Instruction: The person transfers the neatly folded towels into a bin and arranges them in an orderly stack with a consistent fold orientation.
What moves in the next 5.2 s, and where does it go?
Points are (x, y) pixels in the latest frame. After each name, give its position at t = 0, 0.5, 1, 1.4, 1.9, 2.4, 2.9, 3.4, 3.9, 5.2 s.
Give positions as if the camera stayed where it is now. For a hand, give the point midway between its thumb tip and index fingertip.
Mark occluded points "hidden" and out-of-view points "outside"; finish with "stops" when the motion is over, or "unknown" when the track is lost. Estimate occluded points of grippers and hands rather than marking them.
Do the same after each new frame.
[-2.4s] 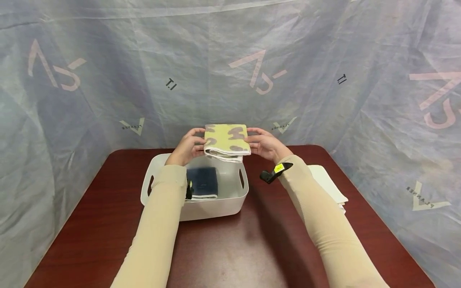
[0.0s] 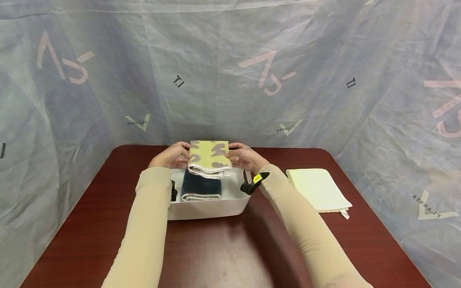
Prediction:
yellow towel with gray pattern: (209, 157) (207, 163) (206, 169) (204, 172) (203, 175) stops
left hand: (191, 152) (191, 159) (189, 165) (187, 169) (185, 170) (184, 174) (184, 175) (182, 171) (179, 164) (182, 149)
right hand: (227, 151) (224, 156) (222, 163) (220, 166) (218, 170) (219, 173) (221, 174) (221, 172) (223, 165) (224, 152)

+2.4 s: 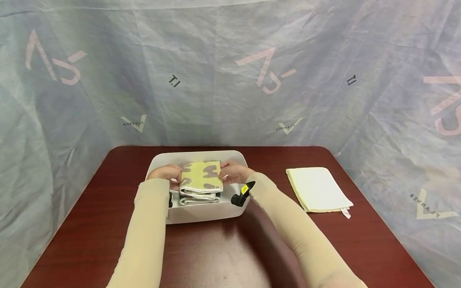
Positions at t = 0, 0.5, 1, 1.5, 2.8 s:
left hand: (182, 176) (182, 177) (180, 173) (176, 166) (179, 151)
right hand: (218, 174) (220, 175) (220, 173) (221, 166) (223, 153)

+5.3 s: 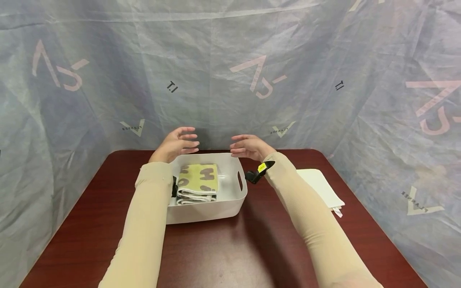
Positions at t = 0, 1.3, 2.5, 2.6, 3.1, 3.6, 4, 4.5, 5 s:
left hand: (196, 136) (214, 140) (223, 143) (224, 143) (229, 142) (235, 144) (238, 144) (245, 142) (251, 142)
right hand: (233, 143) (243, 143) (253, 144) (254, 144) (259, 145) (260, 145) (261, 145) (265, 145) (270, 145)

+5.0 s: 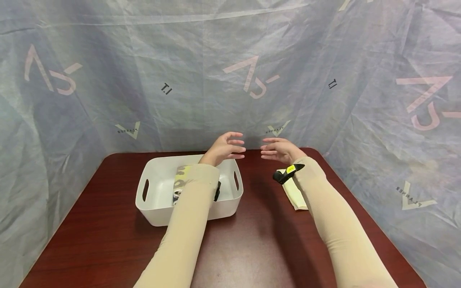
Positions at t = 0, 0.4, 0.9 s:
left hand: (245, 142) (249, 141) (256, 141)

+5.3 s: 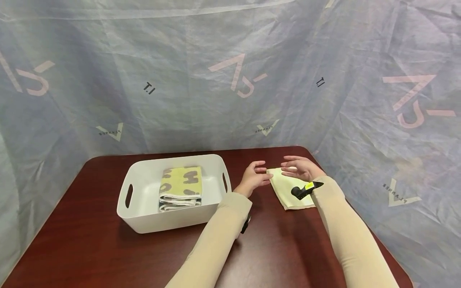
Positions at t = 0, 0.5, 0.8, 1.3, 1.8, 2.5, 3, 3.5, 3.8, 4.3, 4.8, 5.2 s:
left hand: (270, 169) (270, 174) (269, 175) (269, 179) (271, 182) (272, 185) (273, 187) (276, 190) stops
right hand: (286, 161) (286, 166) (286, 168) (287, 171) (290, 173) (302, 177) (315, 177) (318, 178) (322, 179) (322, 182) (314, 185) (310, 188)

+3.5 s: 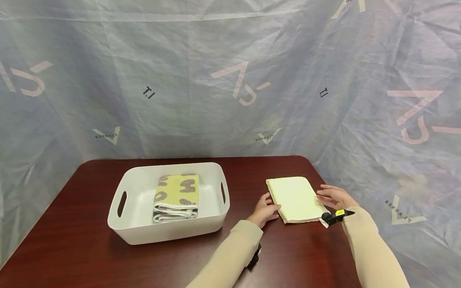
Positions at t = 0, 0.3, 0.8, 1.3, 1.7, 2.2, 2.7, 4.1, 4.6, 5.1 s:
cream towel with tag: (296, 199) (296, 199) (296, 199) (294, 202) (294, 204) (295, 203) (297, 197) (306, 187) (306, 181) (302, 176)
left hand: (276, 200) (277, 201) (278, 200) (274, 199) (275, 202) (276, 200) (277, 195) (283, 182) (282, 176) (277, 170)
right hand: (319, 189) (323, 191) (322, 194) (314, 196) (311, 199) (312, 197) (316, 192) (328, 180) (329, 176) (325, 170)

